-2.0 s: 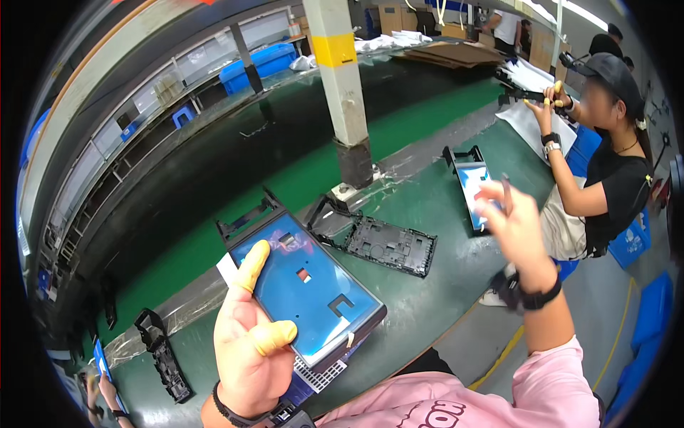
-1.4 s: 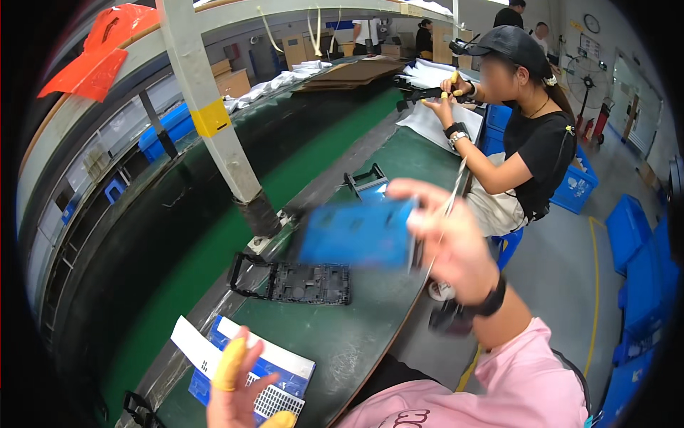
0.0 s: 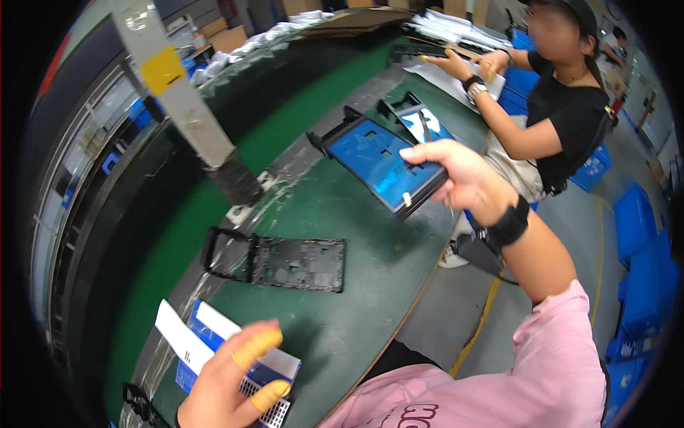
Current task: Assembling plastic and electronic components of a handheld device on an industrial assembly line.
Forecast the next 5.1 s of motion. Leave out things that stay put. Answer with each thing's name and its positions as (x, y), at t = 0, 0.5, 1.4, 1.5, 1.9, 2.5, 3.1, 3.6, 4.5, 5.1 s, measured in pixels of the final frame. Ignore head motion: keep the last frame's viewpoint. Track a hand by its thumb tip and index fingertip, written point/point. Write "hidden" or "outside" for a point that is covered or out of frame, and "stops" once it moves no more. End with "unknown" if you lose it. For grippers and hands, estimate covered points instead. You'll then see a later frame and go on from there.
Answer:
black device housing with blue film: (379, 163) (154, 313) (109, 312) (112, 309) (119, 315) (117, 316) (126, 313) (124, 316) (117, 322) (118, 326)
metal tweezers: (425, 131) (180, 257) (155, 363) (158, 351) (144, 328) (140, 322) (151, 322) (157, 337) outside outside
left hand: (291, 385)/(275, 325) (122, 330)/(109, 266) (110, 323)/(87, 286) (113, 319)/(91, 284) (120, 318)/(105, 286) (114, 318)/(109, 285) (119, 313)/(121, 286) (115, 319)/(118, 289) (105, 323)/(104, 302) (116, 321)/(115, 302)
right hand: (408, 153)/(412, 163) (163, 286)/(185, 311) (156, 377)/(111, 271) (158, 372)/(118, 270) (137, 358)/(121, 293) (130, 367)/(121, 283) (138, 361)/(132, 279) (144, 368)/(127, 286) (182, 389)/(143, 389) (156, 376)/(137, 382)

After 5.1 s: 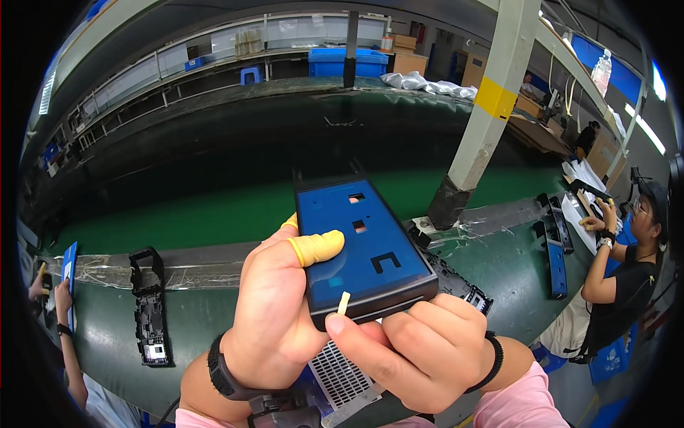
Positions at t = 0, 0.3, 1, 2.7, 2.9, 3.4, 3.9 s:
black device housing with blue film: (355, 241) (355, 241) (357, 240) (354, 226) (354, 223) (366, 239) (376, 253)
metal tweezers: (358, 404) (359, 408) (375, 406) (365, 415) (367, 417) (370, 411) outside
left hand: (333, 229)/(347, 210) (335, 231)/(346, 209) (342, 234)/(348, 206) (347, 230)/(347, 185) (348, 227)/(345, 169) (351, 234)/(357, 204) (359, 243)/(371, 212)
right hand: (371, 326)/(336, 322) (369, 329)/(338, 325) (370, 337)/(346, 327) (373, 342)/(353, 330) (368, 342)/(342, 336) (377, 343)/(351, 326) (389, 373)/(358, 347)

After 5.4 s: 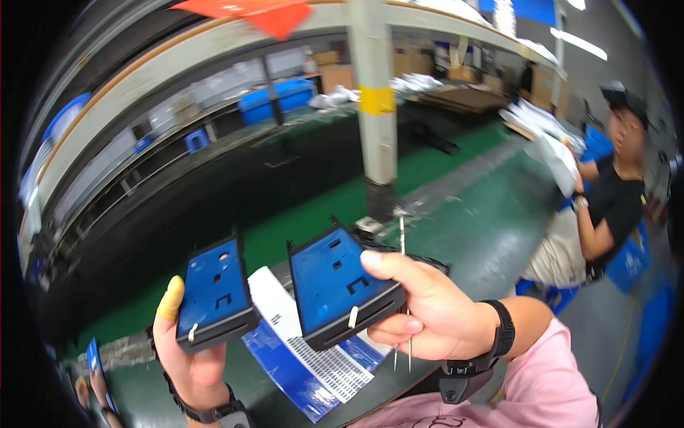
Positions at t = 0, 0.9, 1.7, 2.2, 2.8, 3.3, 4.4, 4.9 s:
black device housing with blue film: (216, 291) (198, 288) (193, 285) (192, 286) (181, 277) (170, 281) (173, 279) (87, 314)
black device housing with blue film: (339, 284) (256, 242) (255, 244) (255, 245) (268, 237) (277, 229) (254, 232) (262, 229)
metal tweezers: (403, 289) (322, 255) (326, 259) (327, 260) (337, 253) (352, 247) (330, 202) (320, 244)
left hand: (170, 282)/(196, 271) (154, 292)/(172, 276) (162, 293)/(176, 266) (165, 292)/(177, 262) (148, 280)/(158, 268) (143, 290)/(151, 265) (136, 293)/(146, 268) (81, 348)/(75, 318)
right hand: (378, 256)/(379, 297) (292, 231)/(315, 254) (306, 222)/(286, 246) (310, 224)/(293, 247) (325, 209)/(306, 230) (340, 197)/(319, 222) (322, 206)/(308, 233) (296, 224)/(296, 240)

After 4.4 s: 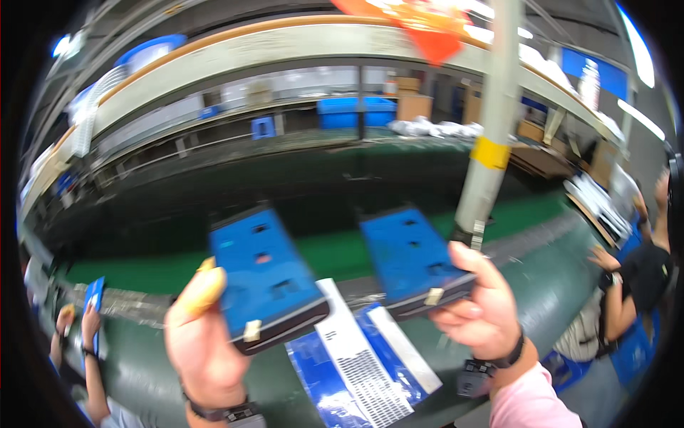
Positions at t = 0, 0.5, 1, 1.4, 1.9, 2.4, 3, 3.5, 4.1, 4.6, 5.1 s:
black device housing with blue film: (265, 274) (124, 268) (120, 256) (231, 260) (328, 294) (322, 287) (359, 302) (359, 299) (354, 295) (346, 260) (351, 267)
black device housing with blue film: (411, 259) (377, 257) (484, 254) (546, 268) stops
metal tweezers: (473, 246) (437, 280) (507, 278) (543, 274) (572, 270) (439, 392) (450, 368) (457, 377) (454, 386) (462, 281) (466, 283)
left hand: (208, 276)/(230, 251) (95, 304)/(98, 266) (105, 284)/(110, 257) (194, 262)/(216, 249) (319, 297)/(326, 272) (304, 295)/(316, 269) (318, 296)/(355, 285) (325, 304)/(354, 280) (322, 315)/(343, 273) (319, 296)/(326, 242) (318, 300)/(330, 250)
right hand: (462, 247)/(445, 270) (419, 255)/(417, 271) (549, 260)/(525, 254) (560, 276)/(562, 284) (548, 283)/(546, 275) (405, 382)/(412, 331) (403, 347)/(420, 308) (405, 352)/(420, 312) (404, 357)/(417, 318) (413, 303)/(399, 269) (420, 306)/(404, 271)

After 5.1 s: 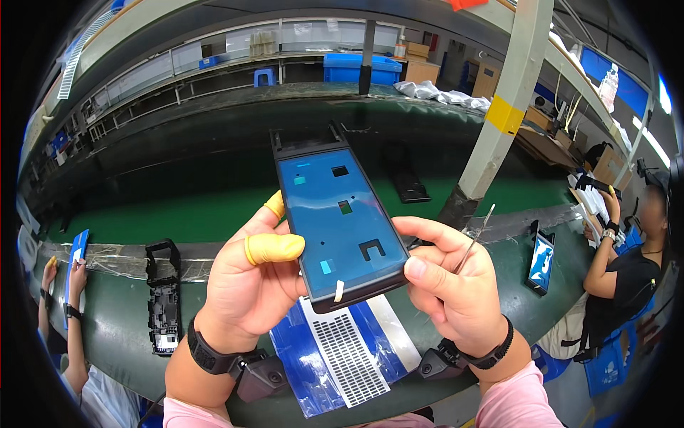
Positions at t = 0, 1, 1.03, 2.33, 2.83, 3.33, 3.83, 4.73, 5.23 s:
black device housing with blue film: (340, 219) (326, 244) (336, 246) (512, 261) stops
metal tweezers: (471, 246) (473, 266) (482, 264) (568, 328) (579, 351) (566, 355) (553, 359) (379, 276) (384, 283)
black plastic device housing: (407, 179) (407, 179) (407, 179) (407, 179) (407, 179) (407, 179) (333, 184) (270, 310) (274, 312)
left hand: (296, 245)/(317, 189) (343, 279)/(336, 214) (356, 287)/(342, 217) outside/(215, 425) (182, 379)/(187, 344) (238, 165)/(250, 133) (316, 170)/(302, 178) (243, 282)/(253, 275) (238, 294)/(255, 280)
right hand: (415, 265)/(400, 223) (442, 281)/(419, 253) (449, 284)/(425, 260) (560, 322)/(558, 312) (576, 343)/(567, 333) (554, 344)/(540, 340) (577, 338)/(547, 353) (358, 279)/(360, 284) (367, 284)/(371, 283)

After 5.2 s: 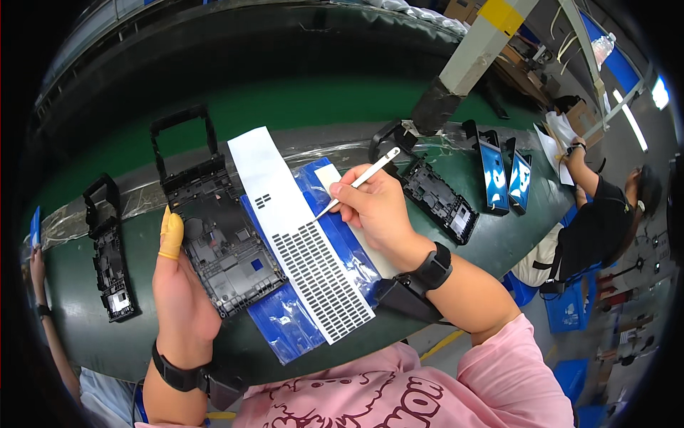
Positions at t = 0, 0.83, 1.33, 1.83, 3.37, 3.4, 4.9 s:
metal tweezers: (356, 184) (316, 249) (313, 249) (315, 246) hidden hidden (353, 190)
black plastic device housing: (221, 233) (265, 228) (263, 228) hidden (261, 230) (261, 230) (206, 218)
left hand: (176, 219)/(196, 196) (201, 236)/(210, 196) (193, 241)/(198, 199) unknown
right hand: (335, 186)/(340, 185) (292, 255)/(294, 241) (297, 254)/(295, 232) (298, 250)/(294, 230) unknown

